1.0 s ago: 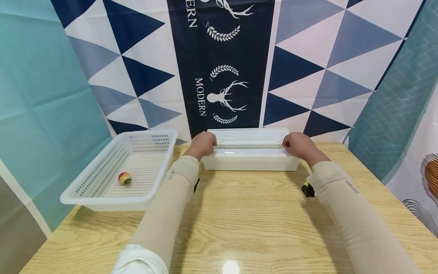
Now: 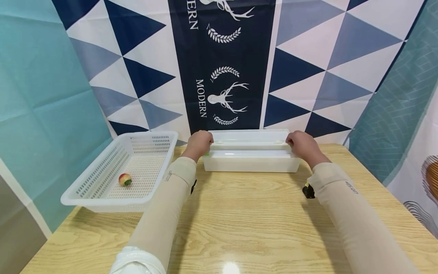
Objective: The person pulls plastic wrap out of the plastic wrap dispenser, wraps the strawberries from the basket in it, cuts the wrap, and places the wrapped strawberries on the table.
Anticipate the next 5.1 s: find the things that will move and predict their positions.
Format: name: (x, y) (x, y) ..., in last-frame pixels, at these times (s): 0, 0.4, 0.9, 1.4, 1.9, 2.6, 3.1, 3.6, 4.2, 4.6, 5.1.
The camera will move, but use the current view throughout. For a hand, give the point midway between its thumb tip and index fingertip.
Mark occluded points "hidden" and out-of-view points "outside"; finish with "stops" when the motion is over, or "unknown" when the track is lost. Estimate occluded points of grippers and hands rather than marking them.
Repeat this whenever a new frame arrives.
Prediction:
clear plastic wrap: (250, 149) (251, 146) (251, 143) (251, 139) (251, 136) (252, 131) (252, 129) (252, 127) (253, 124) (253, 122) (253, 119)
left hand: (218, 143) (216, 138) (214, 134) (212, 129) (210, 124) (210, 116) (209, 112) (209, 109) (208, 102) (207, 98) (205, 93)
right hand: (295, 143) (297, 138) (299, 133) (301, 127) (303, 122) (306, 114) (308, 110) (310, 105) (312, 99) (313, 95) (316, 87)

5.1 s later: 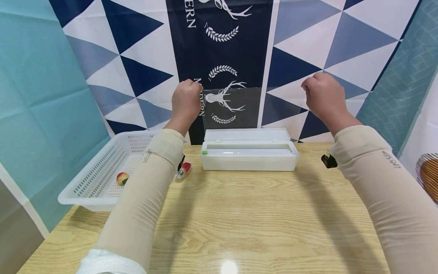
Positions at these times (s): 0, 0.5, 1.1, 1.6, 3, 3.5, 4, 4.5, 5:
clear plastic wrap: (251, 118) (251, 115) (252, 111) (253, 112) (252, 170) (251, 182) (250, 190) (249, 193) (249, 193)
left hand: (203, 92) (203, 86) (202, 79) (202, 79) (205, 179) (207, 205) (207, 222) (209, 230) (211, 228)
right hand: (313, 86) (316, 80) (321, 72) (324, 77) (323, 183) (310, 207) (305, 226) (309, 234) (307, 235)

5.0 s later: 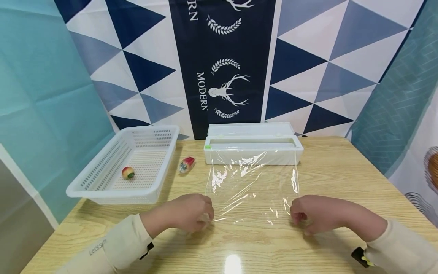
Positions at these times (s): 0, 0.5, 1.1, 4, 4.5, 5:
red and yellow strawberry with green leaves: (128, 173) (128, 173) (128, 173) (127, 157) (143, 146) (163, 140)
left hand: (214, 222) (211, 197) (178, 155) (137, 152) (154, 143) (174, 140)
right hand: (310, 230) (306, 231) (293, 224) (287, 230) stops

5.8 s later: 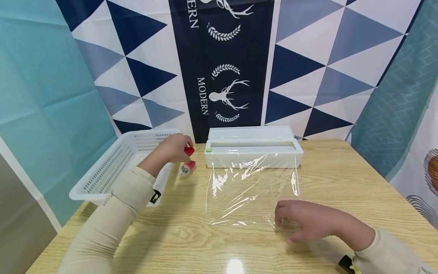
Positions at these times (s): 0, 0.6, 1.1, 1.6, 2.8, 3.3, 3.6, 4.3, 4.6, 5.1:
red and yellow strawberry with green leaves: (188, 151) (208, 163) (228, 178) (245, 195) (254, 204) stops
left hand: (197, 154) (216, 166) (236, 182) (254, 199) (260, 207) (255, 204) (236, 215) (215, 229) (211, 224) (218, 223)
right hand: (290, 234) (291, 234) (292, 235) (294, 236) (293, 235) (296, 231) (305, 234) (309, 235) (310, 231) (310, 225)

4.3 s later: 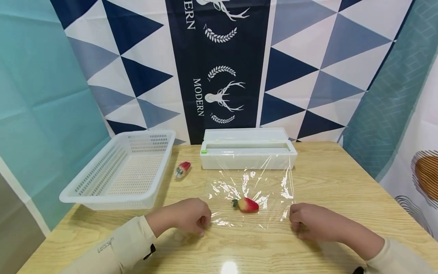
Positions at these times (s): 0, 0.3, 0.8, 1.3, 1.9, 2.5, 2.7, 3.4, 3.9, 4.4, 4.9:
left hand: (211, 231) (207, 225) (213, 225) (211, 217) (212, 199) (212, 193) (213, 195) (210, 197) (223, 198) (242, 207) (244, 202)
right hand: (304, 235) (305, 231) (305, 225) (307, 222) (302, 203) (300, 197) (299, 198) (300, 203) (288, 204) (266, 209) (264, 205)

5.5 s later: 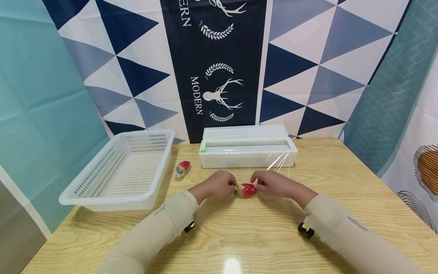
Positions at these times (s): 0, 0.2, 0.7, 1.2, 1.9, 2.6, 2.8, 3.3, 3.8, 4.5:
clear plastic wrap: (247, 176) (247, 175) (247, 175) (247, 176) (247, 174) (245, 172) (245, 171) (246, 165) (248, 164) (250, 165)
red and yellow strawberry with green leaves: (246, 190) (246, 188) (246, 187) (246, 187) (246, 187) (244, 184) (244, 184) (245, 174) stops
left hand: (243, 189) (243, 185) (232, 187) (220, 187) (234, 179) (240, 187) (240, 185) (244, 171) stops
right hand: (261, 185) (262, 183) (275, 186) (293, 186) (268, 186) (257, 187) (257, 185) (258, 174) (271, 174) (288, 176)

